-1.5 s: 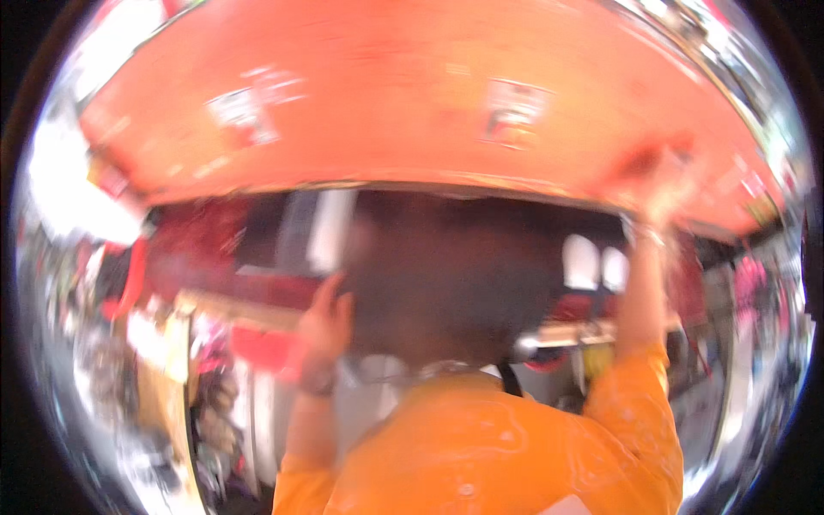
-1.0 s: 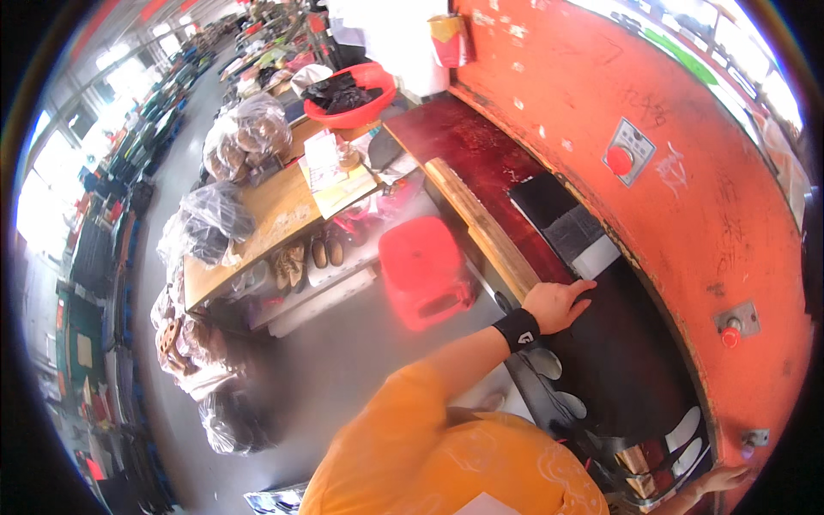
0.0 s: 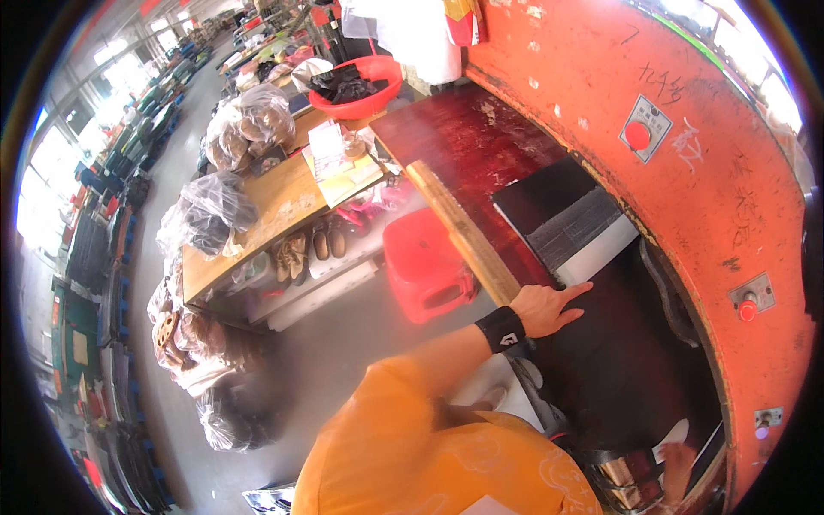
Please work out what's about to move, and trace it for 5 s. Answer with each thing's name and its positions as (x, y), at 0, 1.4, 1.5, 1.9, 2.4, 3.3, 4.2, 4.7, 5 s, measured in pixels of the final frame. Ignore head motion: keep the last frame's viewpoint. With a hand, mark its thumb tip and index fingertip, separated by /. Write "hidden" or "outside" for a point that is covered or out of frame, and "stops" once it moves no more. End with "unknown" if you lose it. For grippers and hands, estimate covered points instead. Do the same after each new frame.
sole-shaped metal cutting die: (669, 294) (671, 438) (668, 438) (662, 439) (699, 407) (699, 407) (699, 407) (671, 466) (665, 509)
large black rubber sheet: (631, 360) (593, 393) (592, 394) (592, 393) (608, 377) (637, 355) (614, 379) (599, 408) (604, 412)
white cutting board on black base: (650, 328) (642, 388) (642, 388) (642, 388) (659, 377) (645, 344) (636, 362) (623, 383) (623, 369)
left hand: (577, 313)/(585, 283) (482, 339)/(495, 305) (481, 340)/(495, 306) (482, 342)/(496, 308) (516, 304)/(523, 286) (576, 252)/(570, 247) (533, 312)/(556, 282) (471, 360)/(495, 326) (480, 359)/(499, 322)
right hand: (658, 454)/(661, 443) (653, 469)/(681, 437) (650, 470)/(677, 437) (650, 470)/(678, 435) (692, 486)/(701, 484) (688, 460)/(683, 464) (676, 463)/(706, 448) (651, 488)/(686, 472) (656, 510)/outside

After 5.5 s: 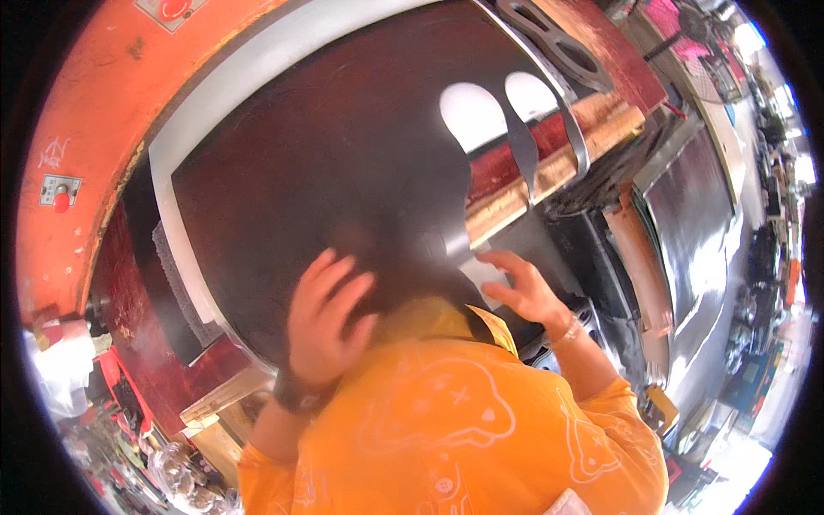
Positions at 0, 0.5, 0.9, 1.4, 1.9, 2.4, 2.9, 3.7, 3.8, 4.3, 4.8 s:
large black rubber sheet: (341, 174) (341, 181) (310, 219) (311, 200) (317, 211) (312, 180) (376, 138) (378, 148) (378, 141) (358, 168) (355, 196)
stack of black cut soles: hidden (393, 227) (139, 242) (308, 246) (198, 296) (117, 269) (282, 50) (423, 71) (421, 67) (88, 180) (244, 191)
left hand: (356, 320)/(347, 276) (408, 272)/(422, 238) (166, 293)/(140, 262) (349, 320)/(354, 286) (249, 373)/(235, 343) (110, 336)/(80, 325) (280, 67)/(265, 47) (488, 69)/(455, 46) (496, 70)/(458, 41) (45, 210)/(37, 198) (307, 196)/(272, 158)
right hand: (486, 285)/(482, 263) (455, 316)/(447, 293) (387, 352)/(379, 344) (399, 344)/(399, 337) (352, 394)/(343, 381) (394, 297)/(387, 279) (443, 256)/(415, 238) (501, 49)/(493, 76) (509, 34)/(497, 70) (513, 34)/(504, 16) (302, 132)/(306, 121)

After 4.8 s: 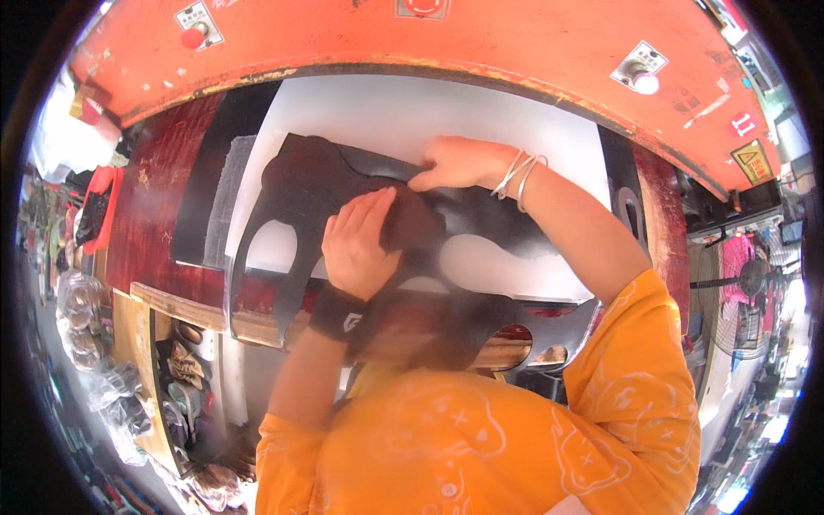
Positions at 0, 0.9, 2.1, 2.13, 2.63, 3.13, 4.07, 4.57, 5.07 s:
large black rubber sheet: (418, 264) (382, 259) (382, 259) (382, 259) (382, 259) (382, 259) (382, 259) (406, 268) (411, 281)
stack of black cut soles: (348, 193) (136, 137) (349, 225) (353, 229) (340, 182) (381, 165) (151, 173) hidden hidden
black rubber scrap piece: hidden hidden hidden hidden hidden hidden (555, 204) (623, 409) (528, 338)
left hand: (388, 239)/(389, 192) (70, 167)/(82, 133) (315, 239)/(331, 217) (315, 241)/(332, 216) (301, 233)/(297, 154) (346, 294)/(361, 267) (130, 191)/(150, 193) (249, 203)/(251, 167) (267, 175)/(255, 145)
right hand: (421, 186)/(427, 176) (405, 168)/(417, 96) (410, 221)/(393, 184) (414, 207)/(398, 172) (403, 149)/(391, 112) (509, 157)/(448, 95) (601, 203)/(584, 180) (621, 425)/(626, 425) (556, 347)/(554, 359)

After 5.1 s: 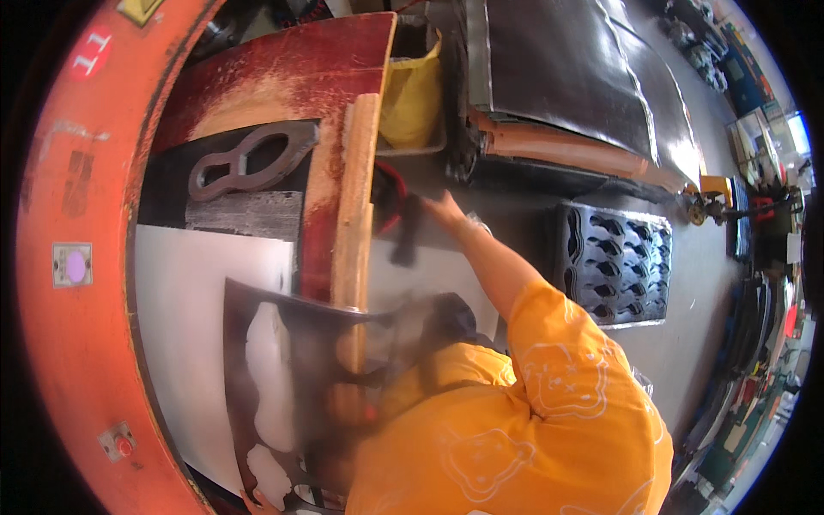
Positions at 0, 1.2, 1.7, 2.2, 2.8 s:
large black rubber sheet: (322, 393) (674, 275) (758, 284) (736, 292) (654, 273)
left hand: (258, 489)/(243, 489) (690, 286)/(700, 260) (790, 170)/(793, 171) unknown
right hand: (418, 196)/(440, 187) (743, 349)/(734, 347) unknown

